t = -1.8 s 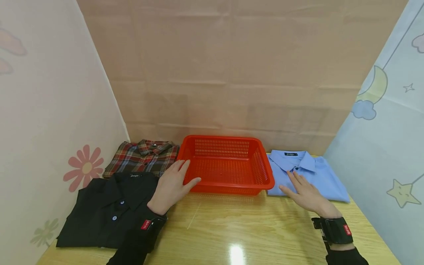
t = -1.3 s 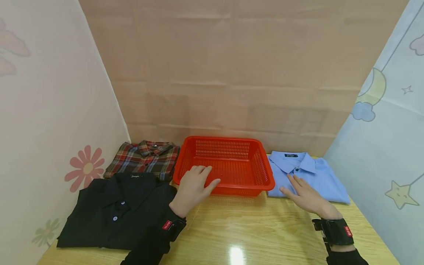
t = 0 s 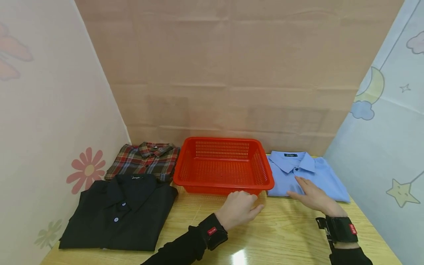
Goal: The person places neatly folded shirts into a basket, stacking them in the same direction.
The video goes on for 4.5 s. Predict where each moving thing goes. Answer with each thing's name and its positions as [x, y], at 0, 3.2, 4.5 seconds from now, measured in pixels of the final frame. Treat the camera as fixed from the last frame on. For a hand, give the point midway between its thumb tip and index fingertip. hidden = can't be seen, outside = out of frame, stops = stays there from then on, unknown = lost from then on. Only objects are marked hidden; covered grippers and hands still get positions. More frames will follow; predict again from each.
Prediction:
folded light blue shirt: [305, 177] [306, 185] [309, 193]
left hand: [261, 210] [292, 219] [291, 197]
right hand: [297, 187] [336, 185] [336, 186]

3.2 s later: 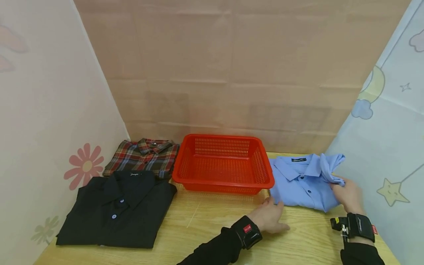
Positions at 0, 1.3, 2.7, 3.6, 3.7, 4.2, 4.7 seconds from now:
folded light blue shirt: [307, 185] [310, 193] [319, 176] [292, 170] [286, 168] [267, 166] [262, 162]
left hand: [291, 219] [291, 196] [303, 174] [271, 166] [265, 166] [243, 164] [235, 157]
right hand: [337, 184] [337, 186] [355, 167] [331, 161] [325, 160] [307, 160] [301, 156]

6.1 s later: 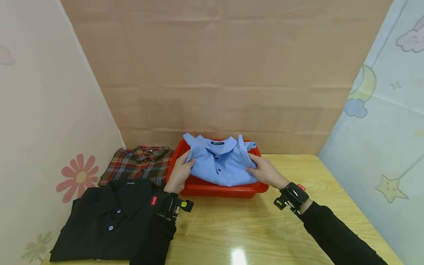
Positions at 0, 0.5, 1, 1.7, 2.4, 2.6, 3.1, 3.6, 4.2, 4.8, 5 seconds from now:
folded light blue shirt: [219, 162] [219, 163] [218, 167] [218, 171] stops
left hand: [195, 153] [197, 154] [197, 160] [192, 166] [202, 179] [204, 179] [203, 174] [197, 172] [187, 167] [156, 174] [150, 178]
right hand: [248, 163] [246, 163] [245, 165] [247, 173] [254, 181] [253, 178] [250, 174] [251, 173] [230, 174] [206, 183] [198, 188]

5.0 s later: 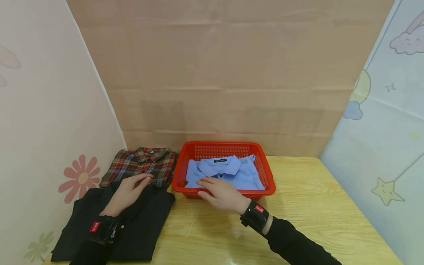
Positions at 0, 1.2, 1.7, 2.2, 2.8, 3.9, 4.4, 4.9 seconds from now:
folded black shirt: [113, 220] [113, 220] [113, 220] [115, 220] [117, 220] [123, 204] [133, 193] [150, 183]
left hand: [152, 180] [110, 207] [89, 212] unknown
right hand: [200, 190] [167, 227] [170, 235] [161, 228] [155, 213] [147, 199] [157, 186] [176, 175]

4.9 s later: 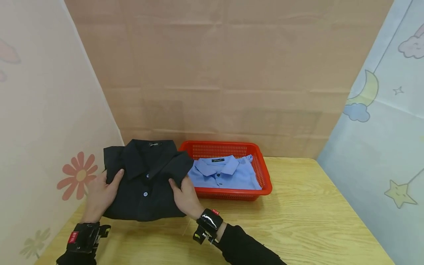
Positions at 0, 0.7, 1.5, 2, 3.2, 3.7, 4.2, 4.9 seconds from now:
folded black shirt: [147, 181] [168, 176] [189, 166] [207, 159] [219, 163] [218, 166] stops
left hand: [119, 176] [141, 170] [164, 155] [180, 148] [193, 153] [192, 157] [192, 158] [198, 176]
right hand: [173, 174] [193, 172] [216, 161] [231, 154] [245, 157] [246, 160] [253, 154] [250, 171]

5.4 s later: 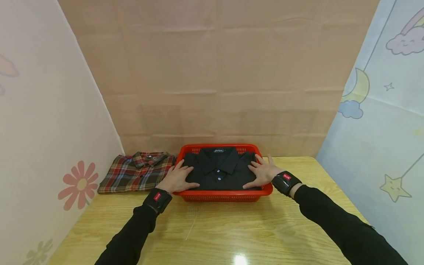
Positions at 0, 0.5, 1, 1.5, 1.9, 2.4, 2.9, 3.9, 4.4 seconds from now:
left hand: [198, 178] [196, 181] [196, 183] [195, 181] [195, 178] [188, 173] [176, 171] [149, 178] [148, 179]
right hand: [250, 178] [251, 180] [250, 180] [247, 178] [235, 177] [216, 178] [192, 189] [166, 217] [162, 222]

